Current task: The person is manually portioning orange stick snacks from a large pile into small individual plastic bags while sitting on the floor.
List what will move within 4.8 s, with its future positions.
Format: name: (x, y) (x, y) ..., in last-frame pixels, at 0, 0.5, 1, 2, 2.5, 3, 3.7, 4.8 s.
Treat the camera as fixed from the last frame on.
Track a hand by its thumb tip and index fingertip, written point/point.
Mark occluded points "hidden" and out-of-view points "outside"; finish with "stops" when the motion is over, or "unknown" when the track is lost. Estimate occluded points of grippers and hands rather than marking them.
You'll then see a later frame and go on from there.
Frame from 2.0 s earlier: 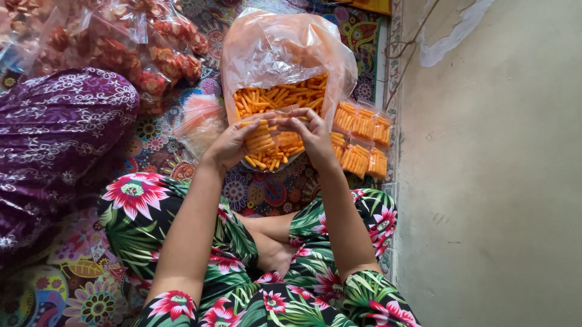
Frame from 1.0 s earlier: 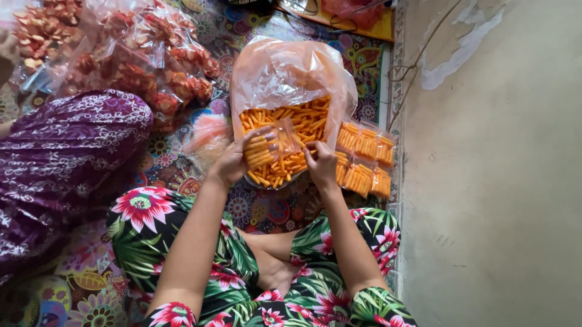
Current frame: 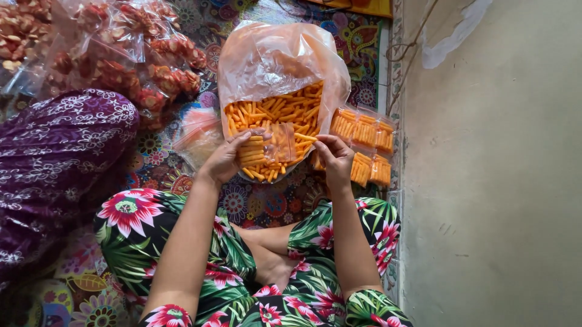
small clear zip bag of orange sticks: (265, 147) (269, 150) (272, 156) (267, 158) (266, 158) (266, 151) (260, 144) (266, 151)
orange snack stick: (306, 137) (287, 143) (283, 144) (277, 145) (261, 144) hidden hidden hidden
left hand: (250, 134)/(262, 129) (255, 136)/(267, 132) (260, 142)/(272, 138) (266, 145)/(270, 139) (268, 145)/(272, 138) (257, 133)/(266, 131) (238, 125)/(252, 118) (254, 137)/(264, 128)
right hand: (315, 142)/(317, 137) (298, 146)/(301, 141) (293, 147)/(296, 143) (286, 147)/(290, 147) (292, 152)/(278, 147) (300, 148)/(292, 133) (271, 162)/(279, 161) (297, 147)/(297, 142)

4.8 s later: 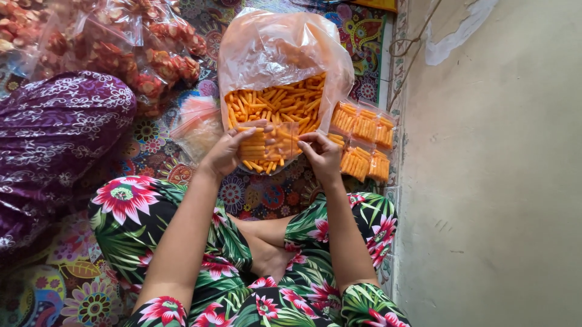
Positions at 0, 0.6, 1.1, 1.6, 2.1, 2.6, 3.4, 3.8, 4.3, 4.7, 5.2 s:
small clear zip bag of orange sticks: (266, 144) (266, 146) (266, 147) (265, 144) (258, 121) (256, 119) (254, 117) (263, 126) (271, 135) (271, 137) (270, 141)
orange snack stick: (289, 136) (279, 135) (266, 132) hidden hidden hidden hidden hidden hidden hidden hidden
orange snack stick: hidden hidden hidden hidden hidden hidden hidden (324, 130) (299, 132) (282, 138) (267, 141)
left hand: (254, 129)/(265, 120) (260, 133)/(268, 126) (261, 134)/(266, 127) (259, 133)/(265, 127) (241, 114)/(249, 108) (241, 112)/(248, 106) (239, 112)/(246, 104) (253, 128)/(257, 111) (261, 139)/(262, 120) (264, 143)/(266, 125) (266, 147)/(270, 128)
right hand: (298, 141)/(298, 135) (288, 136)/(292, 136) (285, 139)/(283, 137) (294, 136)/(274, 128) (254, 159)/(258, 157) (251, 156)/(261, 156) (282, 142)/(285, 129) (327, 131)/(335, 117) (307, 135)/(310, 131) (289, 140)/(293, 133) (276, 144)/(278, 134)

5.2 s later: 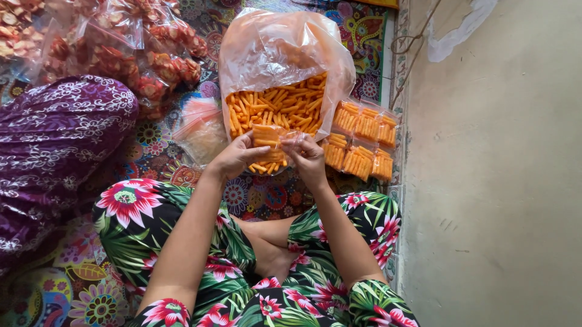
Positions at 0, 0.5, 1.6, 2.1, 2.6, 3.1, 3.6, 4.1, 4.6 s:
small clear zip bag of orange sticks: (273, 144) (261, 124) (265, 126) (269, 134) (270, 136) (270, 137) (271, 144) (272, 146) (269, 142)
orange snack stick: hidden hidden (307, 126) (288, 133) (282, 135) (284, 132) (276, 141) (269, 142) hidden
left hand: (269, 149)/(272, 130) (250, 129)/(253, 116) (251, 126)/(253, 116) (259, 132)/(262, 121) (261, 135)/(263, 126) (259, 133)/(261, 124) (268, 140)/(270, 130) (271, 147)/(274, 137) (264, 141)/(266, 130)
right hand: (279, 146)/(280, 137) (272, 154)/(273, 153) (312, 131)/(316, 127) (296, 138)/(299, 132) (292, 139)/(293, 135) (298, 136)/(296, 133) (286, 145)/(287, 142) (279, 145)/(285, 151) (287, 143)/(282, 136)

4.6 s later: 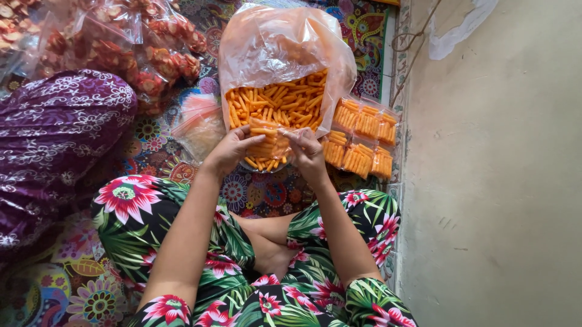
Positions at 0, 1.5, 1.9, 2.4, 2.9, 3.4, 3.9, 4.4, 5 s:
small clear zip bag of orange sticks: (270, 139) (267, 122) (271, 127) (268, 134) (267, 134) (266, 131) (254, 111) (256, 110) (263, 112)
orange snack stick: hidden (308, 121) (288, 121) (272, 126) hidden hidden hidden hidden hidden
left hand: (265, 137)/(267, 127) (247, 116)/(258, 113) (252, 122)/(259, 113) (262, 127)/(267, 119) (260, 126)/(265, 118) (259, 125)/(262, 116) (242, 113)/(244, 101) (247, 124)/(246, 107) (255, 134)/(251, 109)
right hand: (289, 140)/(283, 133) (318, 127)/(320, 122) (300, 124)/(302, 119) (280, 130)/(289, 125) (282, 128)/(280, 129) (290, 123)/(275, 117) (257, 143)/(258, 137) (258, 137)/(266, 134) (324, 125)/(325, 122)

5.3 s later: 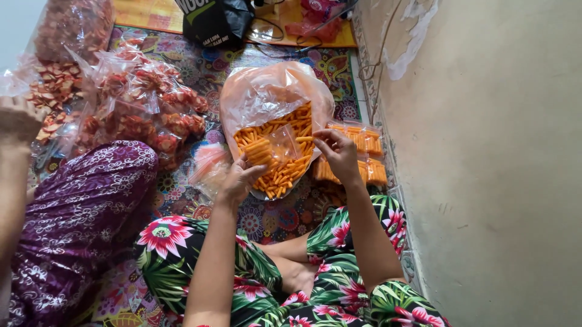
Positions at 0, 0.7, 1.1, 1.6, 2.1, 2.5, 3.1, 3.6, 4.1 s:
small clear zip bag of orange sticks: (269, 149) (276, 155) (276, 155) (276, 157) (277, 158) (277, 162) (273, 156) (251, 142) (254, 145)
orange snack stick: (305, 139) (286, 160) hidden hidden hidden hidden hidden hidden hidden
left hand: (266, 168)/(259, 146) (269, 172)/(256, 148) (268, 165)/(260, 144) (270, 169)/(262, 146) (272, 172)/(265, 147) (274, 174)/(269, 144) (268, 166)/(264, 146) (248, 151)/(244, 138) (242, 146)/(247, 141)
right hand: (311, 140)/(312, 134) (296, 160)/(294, 154) (292, 164)/(292, 160) (293, 160)/(295, 160) (288, 172)/(296, 170) (283, 179)/(290, 176) (287, 161)/(291, 158) (284, 151)/(281, 145) (289, 146)/(290, 145)

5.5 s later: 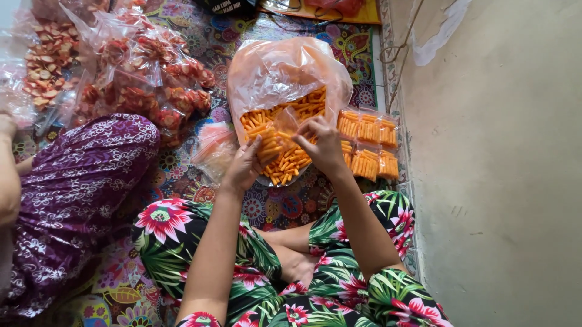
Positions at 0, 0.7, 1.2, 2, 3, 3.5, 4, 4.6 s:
small clear zip bag of orange sticks: (272, 136) (273, 140) (272, 134) (261, 128) (263, 129) stops
orange snack stick: hidden hidden hidden hidden hidden (305, 108) (296, 119) (281, 124)
left hand: (259, 135)/(267, 131) (262, 137)/(269, 132) (256, 134)/(263, 128) (245, 130)/(251, 123) (245, 131)/(250, 124) (246, 129)/(252, 122) (253, 131)/(261, 127) (254, 131)/(265, 127)
right hand: (293, 138)/(297, 137) (292, 137)/(290, 140) (292, 130)/(291, 132) (296, 127)/(292, 122) (273, 141)/(271, 128) (315, 106)/(317, 102) (293, 116)/(297, 111) (290, 129)/(294, 126)

